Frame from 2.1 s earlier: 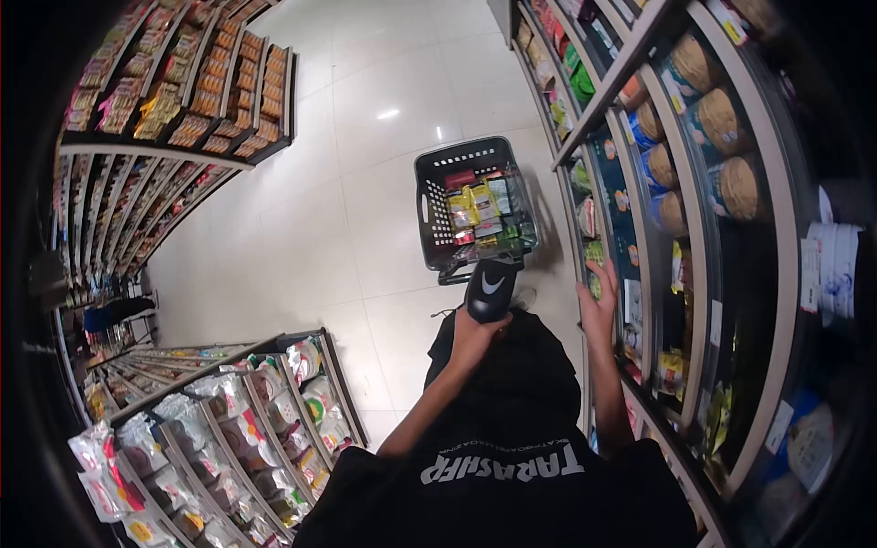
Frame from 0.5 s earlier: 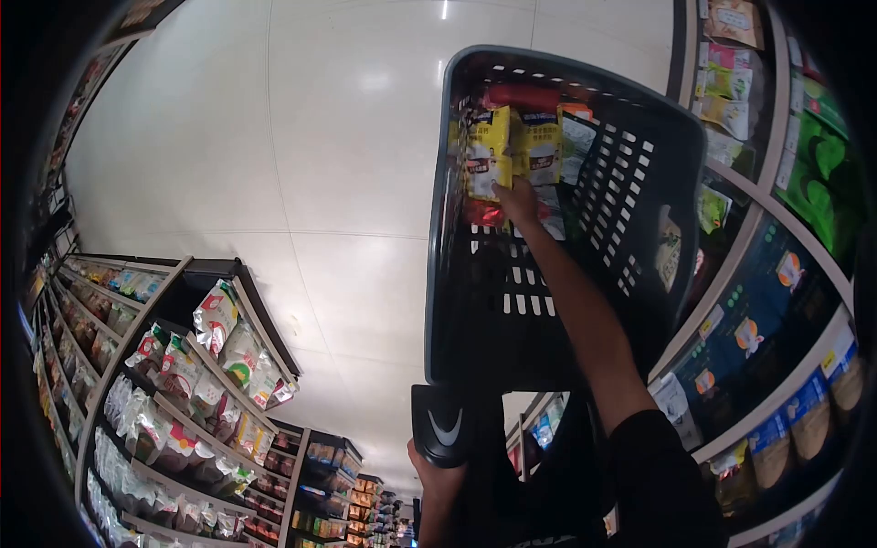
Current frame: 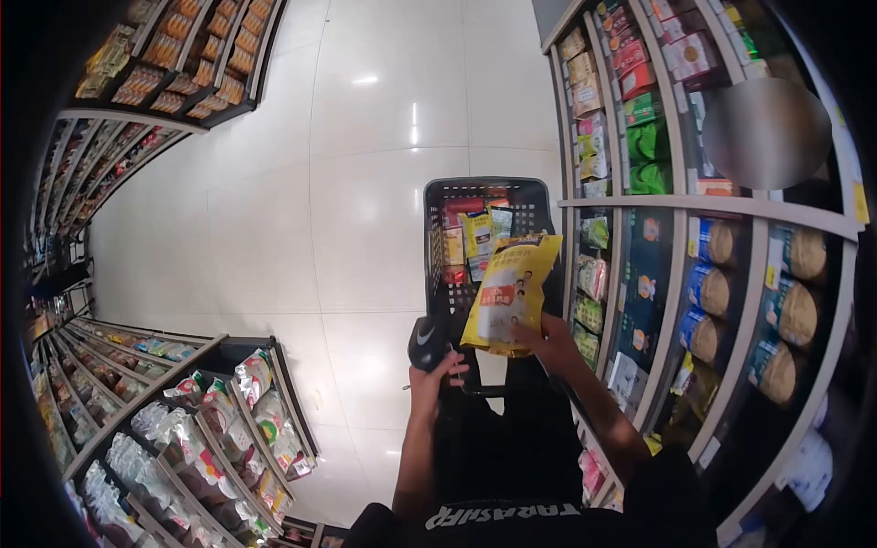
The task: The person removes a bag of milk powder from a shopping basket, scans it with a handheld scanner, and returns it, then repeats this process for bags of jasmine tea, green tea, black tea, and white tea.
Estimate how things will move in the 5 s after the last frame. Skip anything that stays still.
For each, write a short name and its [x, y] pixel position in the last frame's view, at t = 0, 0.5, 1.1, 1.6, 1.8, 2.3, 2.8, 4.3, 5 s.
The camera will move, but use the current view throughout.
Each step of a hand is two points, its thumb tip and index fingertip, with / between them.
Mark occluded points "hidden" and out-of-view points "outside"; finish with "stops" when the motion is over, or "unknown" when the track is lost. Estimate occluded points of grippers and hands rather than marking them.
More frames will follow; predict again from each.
black handheld barcode scanner: [428, 342] [509, 399] [626, 544] outside outside outside outside outside hidden
yellow Nestle milk powder bag: [510, 293] [578, 484] outside outside outside outside outside outside outside
left hand: [453, 352]/[452, 347] [530, 442]/[529, 395] outside/[624, 539] outside outside outside outside outside outside/[588, 543]
right hand: [516, 328]/[512, 323] [558, 510]/[561, 483] outside outside outside outside outside outside outside

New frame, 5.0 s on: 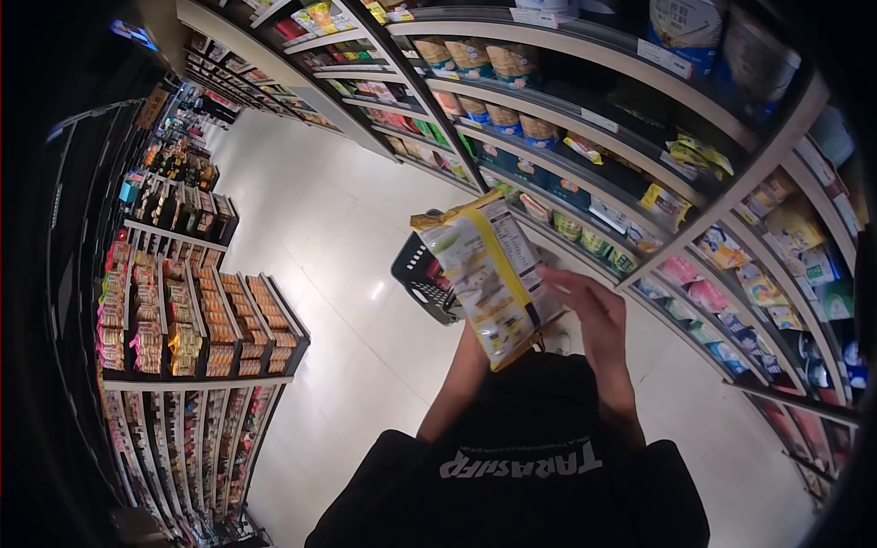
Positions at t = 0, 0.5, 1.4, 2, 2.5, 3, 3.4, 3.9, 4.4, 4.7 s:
black handheld barcode scanner: hidden hidden hidden [495, 253] [561, 311] [578, 331] [507, 257] [497, 251] [489, 246] [490, 220]
yellow Nestle milk powder bag: [486, 279] [517, 291] [531, 281] [549, 271] [618, 251] [593, 260] [570, 267] [512, 277] [559, 260] [613, 197]
left hand: [487, 267]/[520, 255] [497, 293]/[522, 279] [504, 272]/[527, 265] [512, 261]/[528, 259] [568, 346]/[559, 325] [582, 368]/[573, 355] [531, 277]/[528, 257] [496, 279]/[523, 263] [503, 251]/[512, 259] [506, 224]/[513, 233]
right hand: [573, 288]/[554, 271] [569, 270]/[549, 260] [588, 263]/[566, 254] [610, 261]/[573, 250] [658, 259]/[636, 239] unknown

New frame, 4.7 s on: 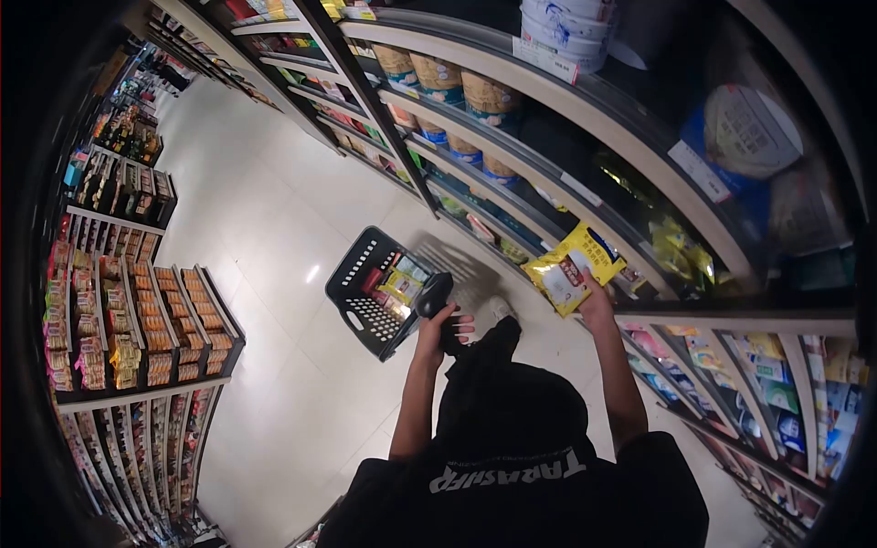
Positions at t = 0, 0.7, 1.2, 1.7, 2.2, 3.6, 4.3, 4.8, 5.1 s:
black handheld barcode scanner: [434, 295] [401, 279] [356, 341] [349, 407] [345, 393] [360, 338] hidden hidden hidden
yellow Nestle milk powder bag: [574, 269] [582, 242] [585, 228] stops
yellow Nestle milk powder bag: [403, 285] [403, 285] [403, 285] [403, 285] [403, 285] [395, 293] [305, 320] [356, 310] [389, 326]
left hand: [452, 304]/[458, 309] [423, 282]/[429, 285] [375, 335]/[382, 333] [368, 402]/[372, 399] [361, 394]/[364, 395] [366, 331]/[367, 335] [285, 314]/[293, 294] [332, 303]/[354, 284] [352, 329]/[380, 310]
right hand: [586, 271]/[581, 265] [607, 209]/[610, 209] [604, 213]/[616, 210] [564, 292]/[568, 286] [474, 274]/[473, 271] [392, 290]/[397, 288] [294, 339]/[294, 330] [321, 356]/[308, 318] [406, 354]/[401, 319]

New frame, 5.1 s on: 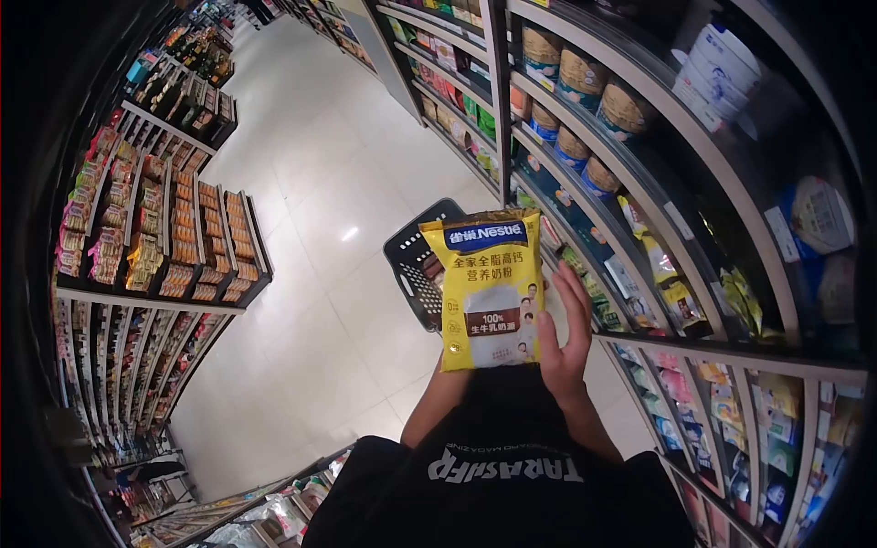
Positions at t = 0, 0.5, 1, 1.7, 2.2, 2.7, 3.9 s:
yellow Nestle milk powder bag: [489, 290] [523, 301] [523, 300] [525, 315] [519, 323] [511, 327] [513, 333]
left hand: [463, 281]/[498, 269] [477, 285]/[508, 272] [468, 288]/[515, 275] [483, 297]/[516, 286] [478, 306]/[513, 293] [475, 311]/[503, 296] [478, 310]/[498, 297]
right hand: [547, 313]/[555, 277] [579, 355]/[572, 368] [578, 361]/[570, 372] [572, 369]/[565, 376] [564, 376]/[559, 382] [556, 381]/[555, 386] [557, 385]/[555, 389]

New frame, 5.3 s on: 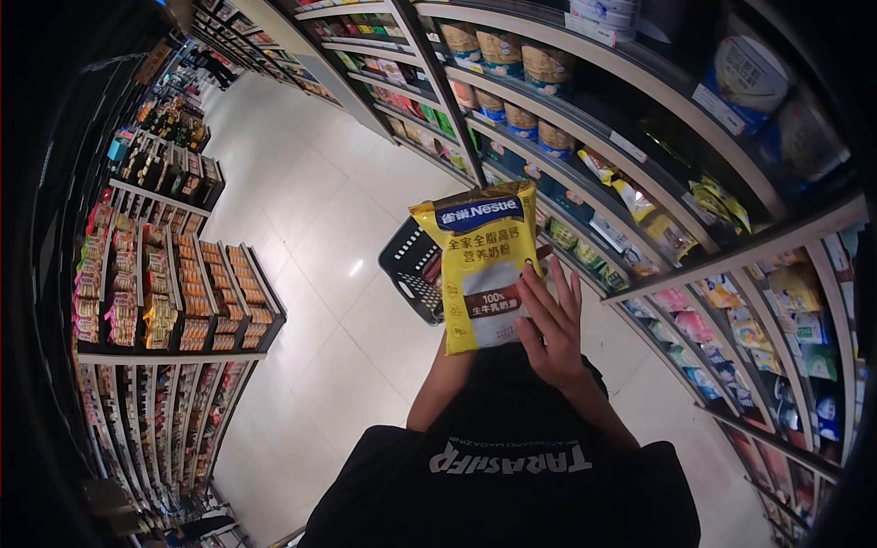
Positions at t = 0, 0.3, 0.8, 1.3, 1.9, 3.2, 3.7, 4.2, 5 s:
black handheld barcode scanner: hidden hidden [491, 228] [492, 229] [465, 226] [422, 234] [423, 234] [418, 227] [464, 255]
yellow Nestle milk powder bag: [485, 269] [485, 269] [530, 272] [567, 271] [544, 279] [516, 277] [520, 287] [512, 277] [557, 268]
left hand: [465, 253]/[514, 231] [463, 259]/[510, 241] [515, 246]/[517, 241] [522, 250]/[513, 235] [516, 256]/[498, 227] [478, 268]/[452, 234] [474, 264]/[456, 236] [464, 252]/[462, 230] [493, 283]/[480, 263]
right hand: [521, 318]/[520, 283] [522, 317]/[519, 286] [555, 262]/[549, 231] [592, 257]/[558, 244] [596, 265]/[577, 240] [566, 288]/[567, 266] [565, 284]/[563, 271] [575, 261]/[550, 248] [594, 269]/[569, 251]

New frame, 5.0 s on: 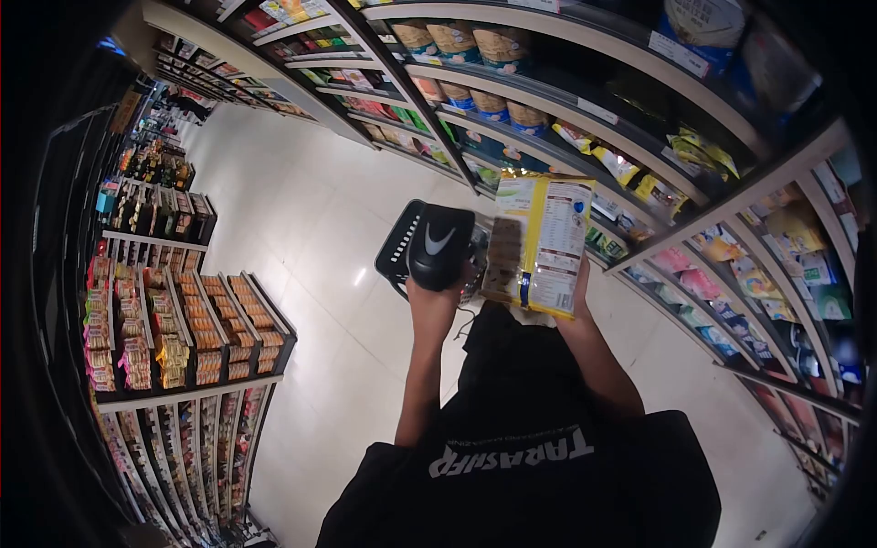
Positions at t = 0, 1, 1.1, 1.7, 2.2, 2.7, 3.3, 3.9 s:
black handheld barcode scanner: [440, 247] [529, 308] [529, 310] [434, 266] hidden hidden [446, 209] [442, 204]
yellow Nestle milk powder bag: [539, 244] [552, 231] [550, 230] [468, 258] [457, 266] [475, 238] [556, 150] [559, 136]
left hand: [473, 269]/[458, 251] [546, 336]/[534, 317] [546, 336]/[533, 317] [459, 265]/[479, 254] [440, 268]/[461, 248] [461, 251]/[483, 240] [465, 208]/[474, 214] [456, 199]/[466, 206]
right hand: [577, 239]/[548, 225] [561, 252]/[573, 218] [561, 252]/[572, 217] [498, 268]/[489, 232] [483, 254]/[481, 235] [509, 239]/[501, 241] [571, 161]/[573, 156] [574, 143]/[582, 142]

